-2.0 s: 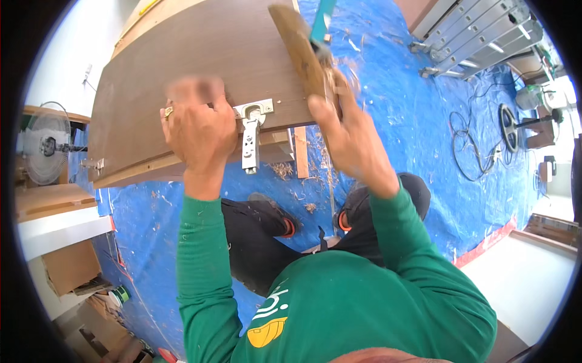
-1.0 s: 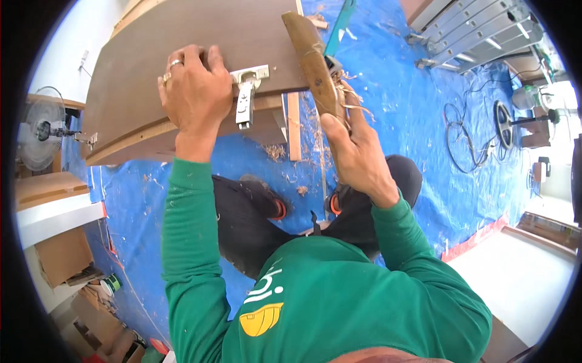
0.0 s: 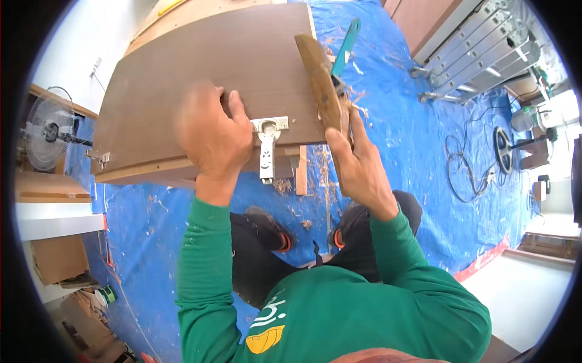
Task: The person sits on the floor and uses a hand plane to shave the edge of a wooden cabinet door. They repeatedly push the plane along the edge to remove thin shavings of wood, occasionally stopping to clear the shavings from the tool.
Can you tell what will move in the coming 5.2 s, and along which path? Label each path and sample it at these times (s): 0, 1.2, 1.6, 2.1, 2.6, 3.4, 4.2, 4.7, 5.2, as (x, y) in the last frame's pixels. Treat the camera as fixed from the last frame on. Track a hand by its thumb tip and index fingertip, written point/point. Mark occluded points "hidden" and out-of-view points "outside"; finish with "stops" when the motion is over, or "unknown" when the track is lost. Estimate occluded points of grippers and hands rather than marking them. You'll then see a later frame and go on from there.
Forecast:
wooden hand plane with teal blade: (329, 95) (312, 25) (345, 82) (382, 171) (344, 222) (308, 221) (415, 217) (482, 187) (351, 134)
left hand: (233, 96)/(220, 92) (233, 97)/(217, 93) (224, 97)/(214, 94) (220, 90)/(206, 82) (333, 229)/(315, 201) (308, 194)/(313, 192) (422, 233)/(435, 222) (439, 246)/(469, 235) (254, 30)/(249, 27)
right hand: (332, 129)/(354, 106) (314, 56)/(334, 39) (305, 33)/(312, 24) (367, 212)/(380, 176) (344, 260)/(350, 232) (353, 208)/(358, 198) (435, 262)/(406, 205) (480, 210)/(468, 161) (359, 166)/(365, 129)

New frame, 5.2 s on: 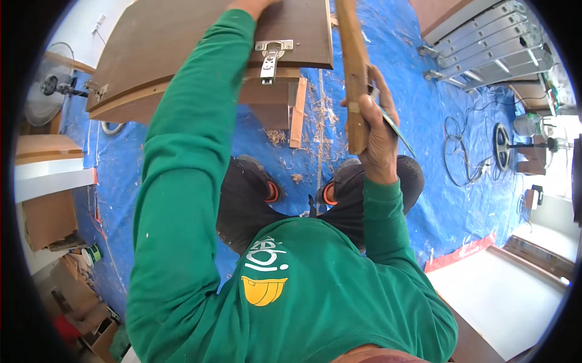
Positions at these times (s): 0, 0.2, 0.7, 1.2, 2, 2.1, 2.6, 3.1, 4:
wooden hand plane with teal blade: (357, 73) (347, 68) (351, 65) (348, 18) (341, 51) (341, 82) (339, 34) (338, 26) (334, 48)
left hand: outside outside (260, 63)/(257, 12) (259, 66)/(253, 9) (251, 65)/(248, 13) (253, 68)/(251, 14) (254, 69)/(248, 14) (253, 68)/(246, 14) (250, 62)/(247, 9)
right hand: (363, 99)/(372, 74) (351, 90)/(355, 73) (357, 79)/(361, 65) (354, 12)/(351, 9) (348, 68)/(354, 52) (349, 97)/(355, 77) (347, 38)/(348, 30) (343, 26)/(341, 21) (340, 60)/(350, 45)

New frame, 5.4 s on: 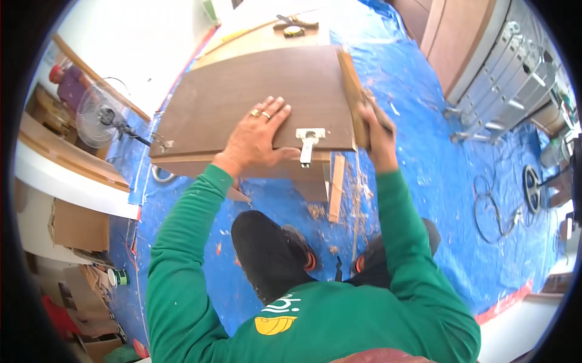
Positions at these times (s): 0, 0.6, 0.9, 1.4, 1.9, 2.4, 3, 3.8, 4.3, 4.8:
wooden hand plane with teal blade: (356, 98) (352, 224) (327, 231) (342, 224) (345, 225) (348, 220) (365, 236) (368, 224) (412, 183) (401, 168)
claw hammer with wooden handle: hidden hidden hidden hidden hidden hidden hidden (401, 320) (406, 279) (476, 294)
left hand: (294, 150)/(286, 106) (332, 235)/(325, 229) (319, 237)/(329, 236) (342, 246)/(341, 231) (347, 241)/(340, 229) (351, 236)/(350, 225) (362, 229)/(372, 211) (361, 236)/(370, 203) (419, 186)/(418, 173) (406, 166)/(405, 150)
right hand: (362, 110)/(365, 94) (341, 243)/(364, 224) (323, 266)/(333, 237) (365, 254)/(367, 248) (354, 228)/(360, 226) (460, 245)/(457, 246) (390, 290)/(392, 294) (419, 290)/(416, 292) (405, 295)/(412, 294) (464, 303)/(457, 306)

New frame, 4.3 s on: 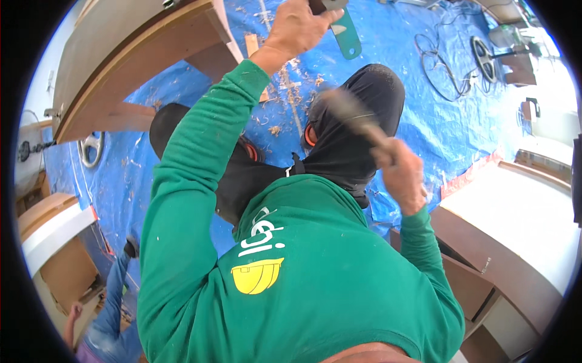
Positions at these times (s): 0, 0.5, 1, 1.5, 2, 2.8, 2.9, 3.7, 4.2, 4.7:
wooden hand plane with teal blade: (331, 9) outside (306, 58) (304, 62) (301, 59) (278, 64) (276, 65) (269, 79) (268, 102) (366, 11)
claw hammer with wooden handle: (368, 130) (459, 144) (402, 106) (401, 102) (400, 98) (334, 126) (331, 135) (416, 104) hidden hidden
left hand: (341, 9)/outside outside (299, 52)/(300, 13) (294, 67)/(291, 29) (287, 72)/(288, 43) (247, 62)/(288, 63) (246, 63)/(287, 66) (278, 93)/(276, 86) (276, 109)/(271, 112) (375, 25)/(368, 20)
right hand: (374, 151)/(383, 147) (448, 155)/(440, 159) (387, 122)/(391, 135) (386, 116)/(389, 130) (385, 116)/(388, 130) (343, 141)/(359, 127) (341, 146)/(357, 131) (406, 118)/(405, 124) (360, 151)/(364, 147) (380, 94)/(398, 51)

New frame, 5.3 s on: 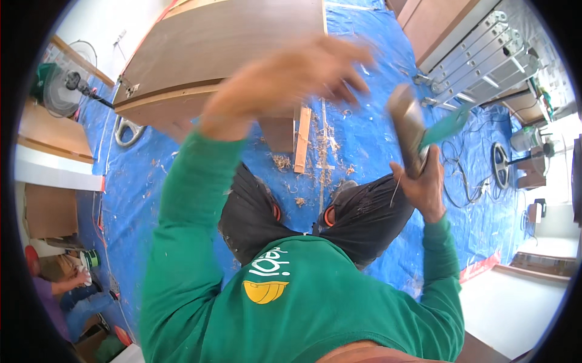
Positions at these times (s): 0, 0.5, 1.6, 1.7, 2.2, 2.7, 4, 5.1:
wooden hand plane with teal blade: (412, 134) (353, 54) (332, 64) (335, 73) (326, 21) (335, 73) (322, 19) (341, 99)
left hand: (349, 77)/(353, 80) (259, 90)/(261, 58) (265, 85)/(273, 53) (267, 83)/(275, 51) (264, 92)/(276, 56) stops
right hand: (395, 163)/(416, 143) (348, 62)/(347, 75) (326, 81)/(337, 78) (331, 86)/(344, 90) (323, 11)/(326, 17) (330, 92)/(339, 90) (322, 34)/(321, 29) (337, 119)/(347, 115)

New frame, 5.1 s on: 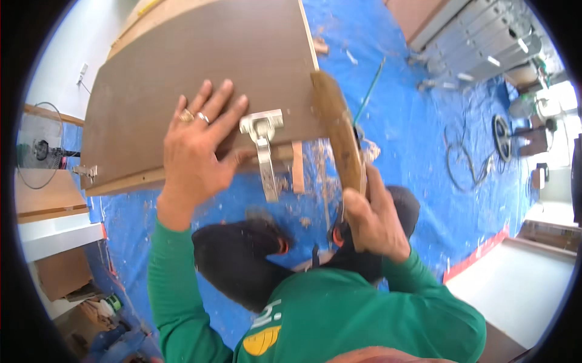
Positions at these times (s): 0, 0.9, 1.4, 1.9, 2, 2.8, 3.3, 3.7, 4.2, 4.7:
wooden hand plane with teal blade: (346, 145) (339, 128) (335, 118) outside outside (317, 45) (324, 121) (348, 113) (307, 26) (300, 25)
right hand: (346, 188)/(354, 158) outside/(304, 3) (339, 164)/(334, 144) (301, 9)/(309, 10) outside (320, 85)/(313, 68) (332, 173)/(344, 160) (352, 154)/(350, 157) (296, 49)/(313, 52) (292, 51)/(296, 39)

